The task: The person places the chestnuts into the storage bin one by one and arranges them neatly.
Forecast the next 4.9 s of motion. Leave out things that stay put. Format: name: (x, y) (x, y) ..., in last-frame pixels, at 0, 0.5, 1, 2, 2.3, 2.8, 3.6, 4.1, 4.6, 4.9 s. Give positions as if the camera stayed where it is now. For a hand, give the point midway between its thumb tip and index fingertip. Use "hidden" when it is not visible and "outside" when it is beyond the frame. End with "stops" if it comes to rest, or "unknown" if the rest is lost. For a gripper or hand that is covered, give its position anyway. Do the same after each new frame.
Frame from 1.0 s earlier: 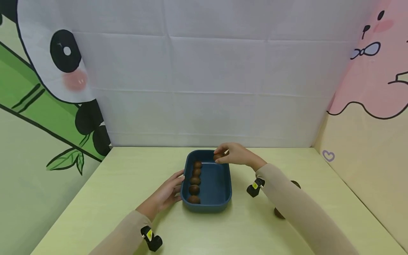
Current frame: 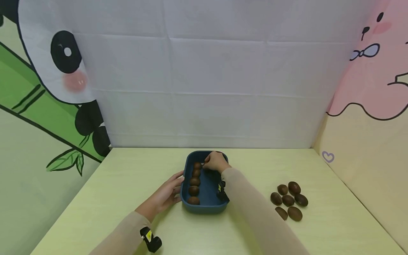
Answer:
brown chestnut: (276, 198) (276, 198) (276, 198) (276, 198) (276, 198) (276, 198) (256, 182) (224, 165) (208, 164) (207, 168)
right hand: (198, 165) (200, 161) (201, 153) (244, 172) (261, 189) (265, 198) (246, 182) (215, 167) (200, 164) (199, 169)

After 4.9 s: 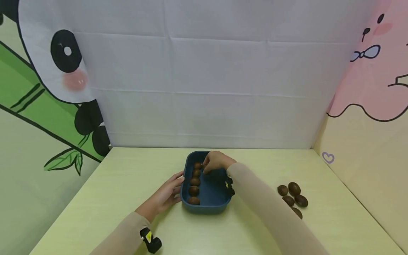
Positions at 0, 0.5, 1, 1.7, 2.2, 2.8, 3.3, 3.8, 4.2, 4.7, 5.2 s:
brown chestnut: (280, 214) (280, 214) (280, 214) (280, 214) (280, 214) (280, 214) (280, 214) (280, 213) (273, 206) (248, 187) (222, 177)
right hand: (198, 169) (198, 171) (198, 169) (205, 164) (219, 173) (257, 197) (270, 211) (272, 213) (263, 206) (238, 187) (213, 178)

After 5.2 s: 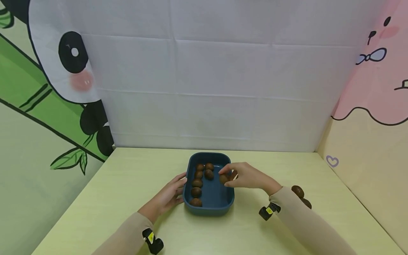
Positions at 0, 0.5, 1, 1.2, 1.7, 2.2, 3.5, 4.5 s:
brown chestnut: (225, 178) (211, 182) stops
right hand: (216, 179) (203, 181) (201, 184) (202, 184) (202, 182) (208, 179) (276, 188) (271, 191)

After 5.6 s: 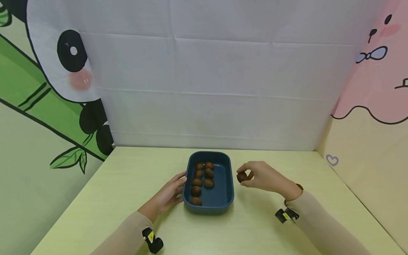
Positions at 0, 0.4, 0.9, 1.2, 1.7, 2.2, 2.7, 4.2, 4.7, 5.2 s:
brown chestnut: (242, 177) (221, 183) (209, 189) (208, 192) stops
brown chestnut: (291, 203) (291, 203) (291, 203) (291, 203) (291, 203) (291, 203) hidden (289, 204) (288, 204) (280, 194)
right hand: (234, 178) (212, 184) (201, 191) (201, 193) (201, 193) (205, 190) (224, 188) (280, 202) (278, 203) (269, 194)

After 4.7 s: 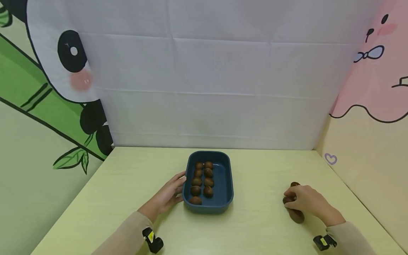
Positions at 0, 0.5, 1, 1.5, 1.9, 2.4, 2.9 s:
brown chestnut: (288, 201) (280, 191) (259, 183) (229, 185) (216, 194) (211, 199) (211, 199)
right hand: (278, 200) (270, 191) (249, 184) (219, 187) (208, 196) (204, 200) (204, 199)

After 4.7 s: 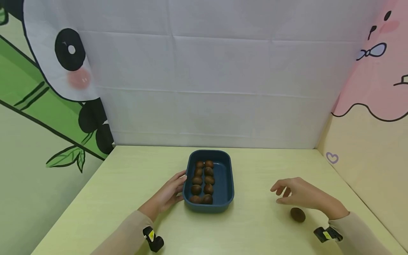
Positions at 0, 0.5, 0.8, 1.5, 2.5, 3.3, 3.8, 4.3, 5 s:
brown chestnut: (298, 215) (298, 215) (297, 215) (289, 210) (238, 188) (217, 194) (218, 199) stops
right hand: (267, 196) (287, 211) (288, 214) (279, 209) (230, 188) (212, 195) (213, 199) (211, 196) (231, 184)

